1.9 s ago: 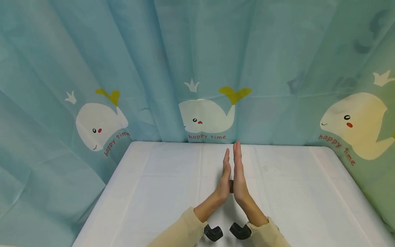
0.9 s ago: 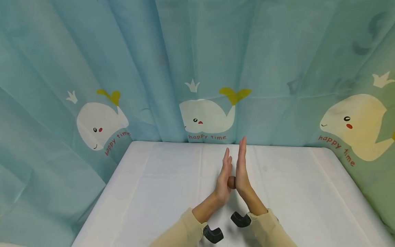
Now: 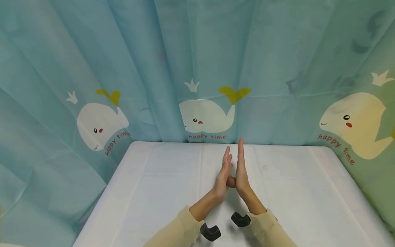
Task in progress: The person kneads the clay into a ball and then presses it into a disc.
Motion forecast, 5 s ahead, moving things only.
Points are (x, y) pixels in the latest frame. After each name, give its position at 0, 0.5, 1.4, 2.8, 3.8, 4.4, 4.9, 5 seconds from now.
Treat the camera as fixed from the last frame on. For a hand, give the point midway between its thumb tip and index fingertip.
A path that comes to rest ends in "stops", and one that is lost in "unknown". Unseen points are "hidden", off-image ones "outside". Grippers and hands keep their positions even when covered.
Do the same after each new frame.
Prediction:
left hand: (227, 152) (226, 151) (228, 150) (226, 147) (221, 142) stops

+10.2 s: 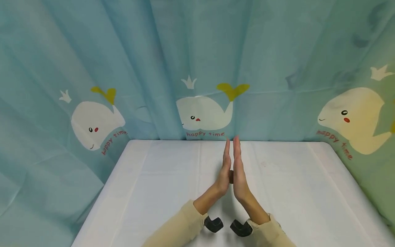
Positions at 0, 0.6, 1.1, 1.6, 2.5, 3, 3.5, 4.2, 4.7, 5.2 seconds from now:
brown clay ball: (231, 177) (229, 179) (229, 180) (230, 175) (224, 175) (224, 174) (231, 172) (225, 177) (233, 176) (228, 180)
left hand: (228, 146) (226, 145) (225, 144) (222, 145) (219, 142) (219, 140) (222, 142) (220, 141) (226, 148) (222, 149)

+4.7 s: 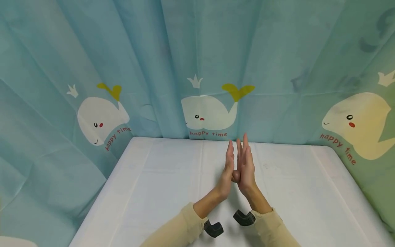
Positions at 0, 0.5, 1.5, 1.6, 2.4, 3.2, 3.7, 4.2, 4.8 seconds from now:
brown clay ball: (236, 176) (231, 180) (228, 180) (231, 180) (235, 177) (228, 184) (227, 182) (227, 179) (227, 179)
left hand: (230, 148) (226, 149) (223, 142) (226, 146) (228, 147) (223, 147) stops
right hand: (247, 142) (239, 147) (236, 153) (240, 147) (245, 143) (234, 154) (236, 154) (236, 149) (233, 149)

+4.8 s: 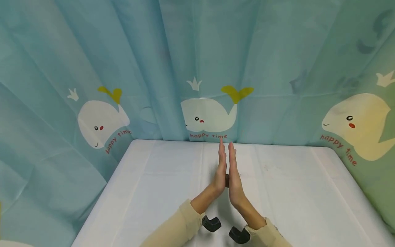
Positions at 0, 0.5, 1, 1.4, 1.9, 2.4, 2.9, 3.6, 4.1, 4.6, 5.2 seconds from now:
brown clay ball: (227, 180) (233, 181) (229, 183) (233, 183) (233, 182) (231, 182) (235, 180) (235, 180) (229, 182) (228, 180) (225, 178)
left hand: (223, 146) (227, 154) (226, 149) (228, 151) (227, 147) (226, 145) (232, 152) (231, 151) (224, 145) stops
right hand: (233, 151) (241, 143) (236, 152) (241, 149) (242, 149) (239, 154) (246, 146) (249, 144) (239, 155) (239, 151) (234, 150)

